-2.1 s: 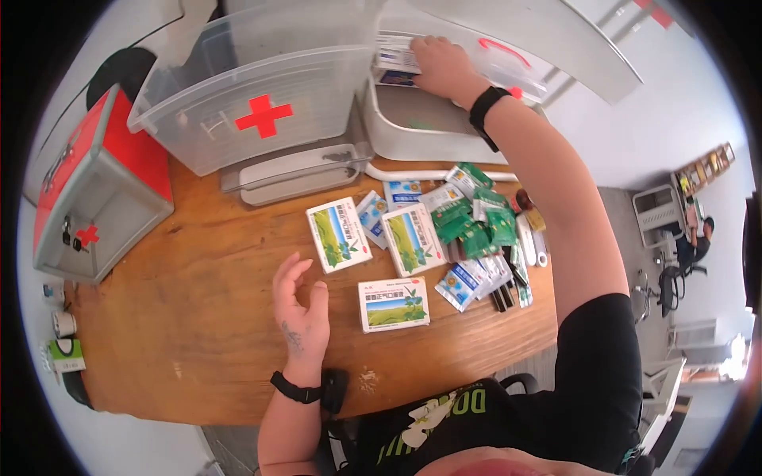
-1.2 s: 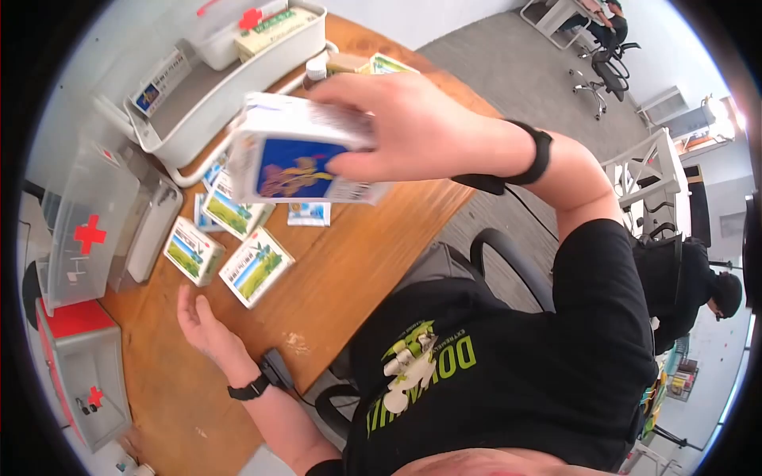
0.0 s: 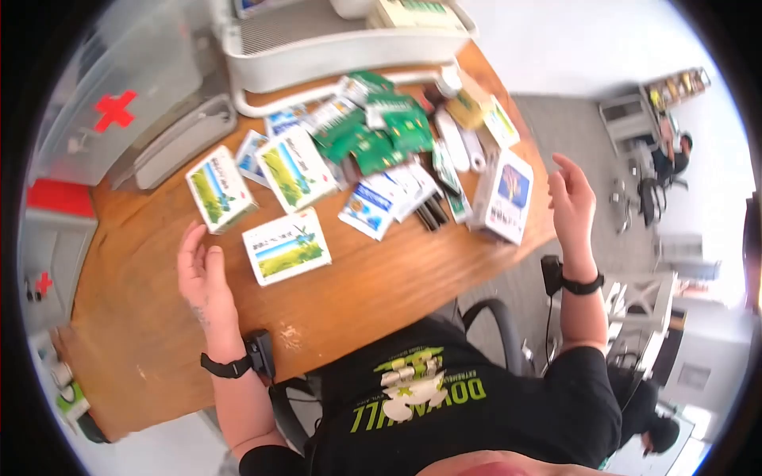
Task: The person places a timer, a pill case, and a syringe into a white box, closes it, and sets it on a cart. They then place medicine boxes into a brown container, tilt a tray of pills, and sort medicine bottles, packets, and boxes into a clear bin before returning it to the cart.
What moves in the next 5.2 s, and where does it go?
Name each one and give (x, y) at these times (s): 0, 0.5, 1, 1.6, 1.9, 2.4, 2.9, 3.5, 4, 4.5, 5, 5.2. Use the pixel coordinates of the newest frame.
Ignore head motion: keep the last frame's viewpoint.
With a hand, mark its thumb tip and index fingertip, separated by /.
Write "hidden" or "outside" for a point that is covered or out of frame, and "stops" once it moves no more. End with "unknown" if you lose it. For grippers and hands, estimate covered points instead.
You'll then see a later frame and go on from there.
white medicine box with blue flower panel: (260, 5) (260, 5) outside outside (252, 12) (282, 77) (253, 231) (277, 194) (281, 175) (291, 178) stops
cream and green medicine box: (417, 14) (417, 14) (417, 14) (417, 14) (417, 14) (417, 14) (417, 14) (417, 14) (417, 14) (417, 14) (405, 15) (398, 17)
left hand: (212, 250)/(201, 227) (210, 253)/(196, 231) (208, 253)/(191, 231) (208, 252)/(193, 230) (209, 248)/(196, 228) (210, 244)/(196, 225) (190, 246)/(187, 226) (173, 263)/(174, 225) (208, 261)/(195, 224) (220, 264)/(197, 231) (209, 259)/(191, 231) (210, 257)/(192, 229)
right hand: (552, 171)/(550, 157) outside outside outside outside (321, 79)/(335, 40) (260, 231)/(276, 217) (296, 186)/(297, 194) (315, 204)/(325, 223) (430, 42)/(434, 36) (422, 22)/(438, 18) (404, 19)/(431, 25)

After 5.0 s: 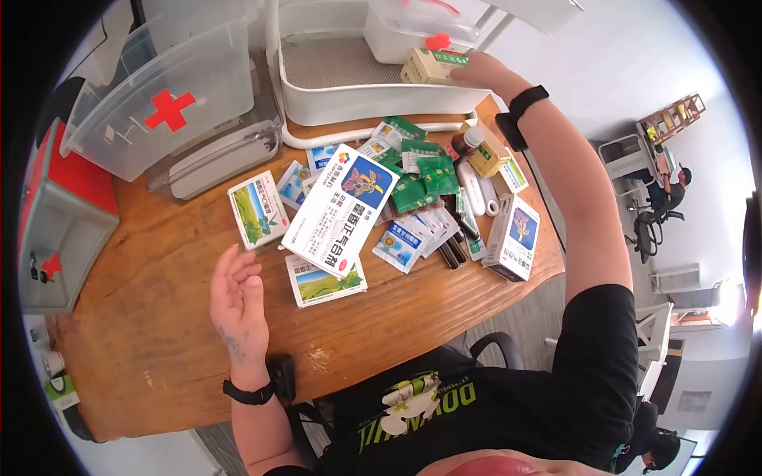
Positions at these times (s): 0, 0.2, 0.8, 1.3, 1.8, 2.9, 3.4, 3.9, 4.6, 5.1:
cream and green medicine box: (435, 67) (428, 67) (422, 63) (462, 102) (409, 156) (413, 167) stops
cream and green medicine box: hidden hidden hidden hidden (444, 84) (419, 72) (422, 70) (420, 146) (410, 309) (368, 320)
left hand: (253, 275)/(235, 246) (253, 273)/(236, 245) (255, 270)/(240, 243) (258, 268)/(244, 242) (263, 272)/(248, 245) (247, 269)/(232, 244) (247, 269)/(232, 244) (240, 264)/(226, 243) (368, 363)/(342, 331) (367, 367)/(382, 336)
right hand: (452, 77)/(465, 73) (436, 71)/(457, 78) (443, 52)/(440, 57) (503, 92)/(495, 88) (464, 161)/(462, 153) (431, 78)/(434, 78) (440, 61)/(438, 64) (547, 44)/(535, 44) (443, 290)/(443, 265) (417, 343)/(406, 310)

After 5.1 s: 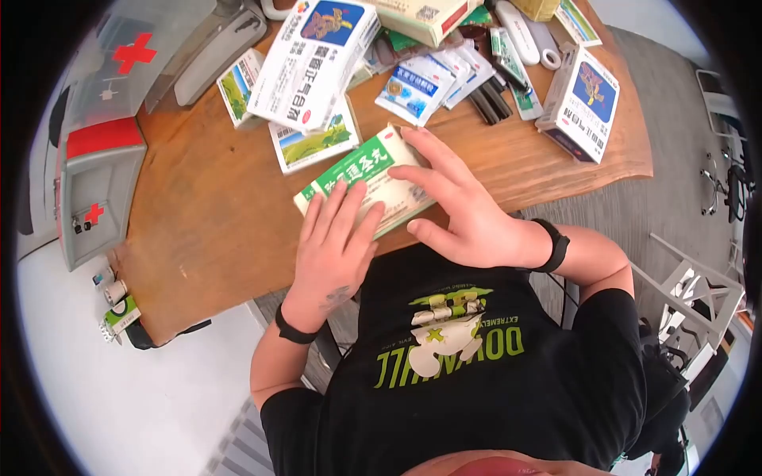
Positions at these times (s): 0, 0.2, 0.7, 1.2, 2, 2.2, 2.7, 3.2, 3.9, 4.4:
small white first-aid box with clear lid and red handle: hidden hidden hidden hidden outside outside outside hidden outside (161, 227)
left hand: (367, 244)/(379, 205) (360, 248)/(367, 206) (301, 13)/outside unknown
right hand: (421, 218)/(397, 170) (431, 183)/(403, 142) (446, 130)/(429, 115) (440, 143)/(420, 126) (439, 149)/(417, 131) (462, 153)/(438, 131) unknown

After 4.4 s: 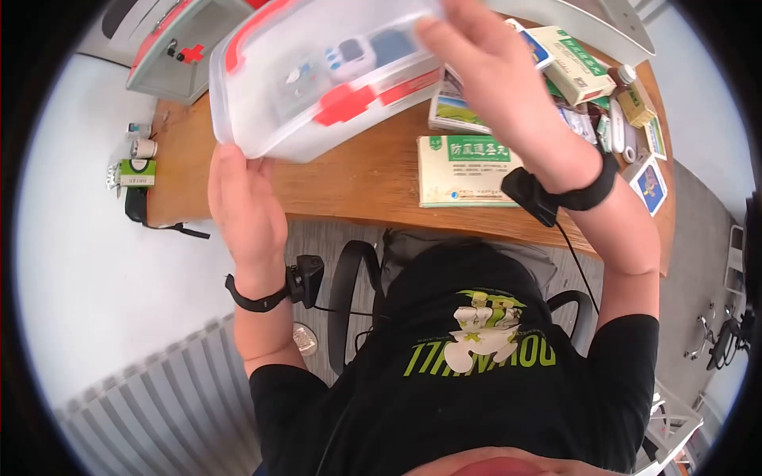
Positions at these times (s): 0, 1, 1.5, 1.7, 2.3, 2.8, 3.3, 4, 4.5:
small white first-aid box with clear lid and red handle: (327, 74) (306, 110) (308, 108) (303, 109) (295, 116) (306, 122) (320, 120) (329, 126) (330, 124)
green Hello Kitty pill case: (298, 81) (298, 81) (298, 81) (298, 81) (298, 81) (298, 81) (287, 127) (288, 131) (305, 135)
white timer with blue buttons: (350, 57) (350, 57) (350, 57) (350, 57) (350, 57) (350, 57) (299, 108) hidden hidden
left hand: (224, 142)/(243, 109) (282, 127)/(258, 92) (292, 135)/(261, 97) (300, 171)/(242, 128) (236, 153)/(191, 131) (200, 79)/(213, 73) (221, 95)/(245, 85) (230, 96)/(249, 87) (230, 97)/(252, 86)
right hand: (417, 25)/(404, 3) (338, 139)/(344, 150) (337, 138)/(351, 166) (389, 108)/(395, 96) (352, 69)/(338, 18) (322, 93)/(311, 59) (345, 127)/(287, 116) (335, 121)/(277, 126) (317, 118)/(291, 123)

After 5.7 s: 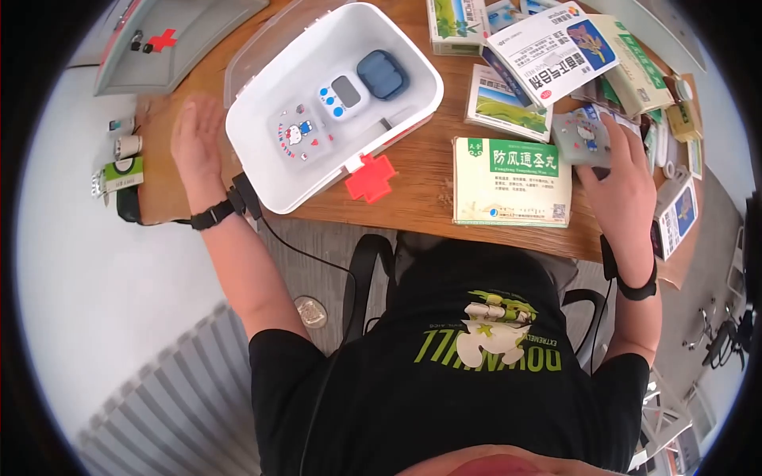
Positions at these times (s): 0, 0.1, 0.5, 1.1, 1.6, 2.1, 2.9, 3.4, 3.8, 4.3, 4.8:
pair of clear Hello Kitty pill cases: (299, 133) (299, 133) (299, 133) (302, 137) (298, 140) (272, 137) (674, 164) (653, 184) (655, 169) stops
left hand: (188, 107)/(195, 95) (172, 113)/(166, 101) (295, 156)/(335, 94) (319, 159)/(343, 76) (310, 154)/(313, 91) (278, 148)/(294, 97) (692, 195)/(703, 161) (676, 171)/(672, 158) (481, 11)/outside (342, 138)/(339, 67) (339, 123)/(345, 79)
right hand: (593, 163)/(604, 114) (592, 167)/(607, 120) (631, 173)/(640, 148) (652, 180)/(661, 156) (652, 174)/(661, 152) (657, 176)/(669, 155) (616, 221)/(618, 210) (615, 214)/(616, 200) stops

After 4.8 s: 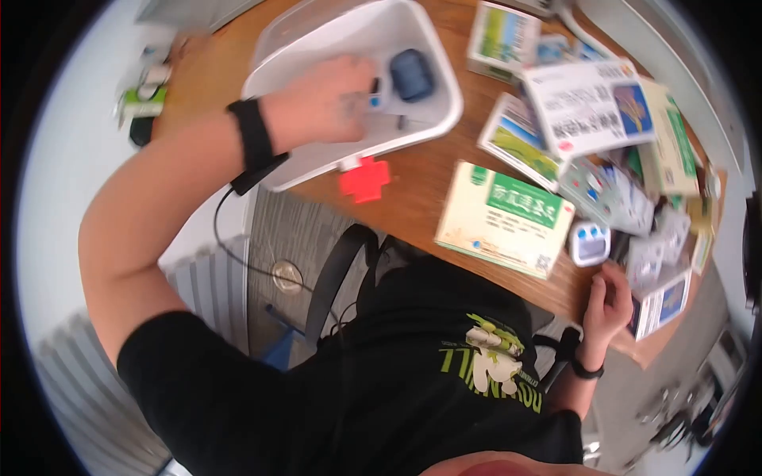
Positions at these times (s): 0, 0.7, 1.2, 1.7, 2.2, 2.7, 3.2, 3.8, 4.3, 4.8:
white timer with blue buttons: (374, 93) hidden hidden (433, 15) (641, 227) (641, 219) stops
clear plastic syringe: (395, 123) hidden hidden (534, 28) (624, 253) (620, 227) stops
left hand: (355, 115)/(374, 73) (371, 104)/(380, 91) (350, 123)/(365, 92) (402, 34)/outside (630, 221)/(647, 211) (637, 183)/(647, 152) (319, 134)/(335, 120) (331, 148)/(339, 136) (363, 128)/(373, 124) (487, 76)/(502, 58)
right hand: (600, 278)/(605, 266) (600, 286)/(608, 277) (600, 290)/(610, 280) (601, 290)/(609, 280) (596, 285)/(606, 275) (598, 283)/(604, 272) (600, 288)/(600, 279) (604, 287)/(604, 276) (603, 285)/(605, 282) (602, 293)/(608, 288)

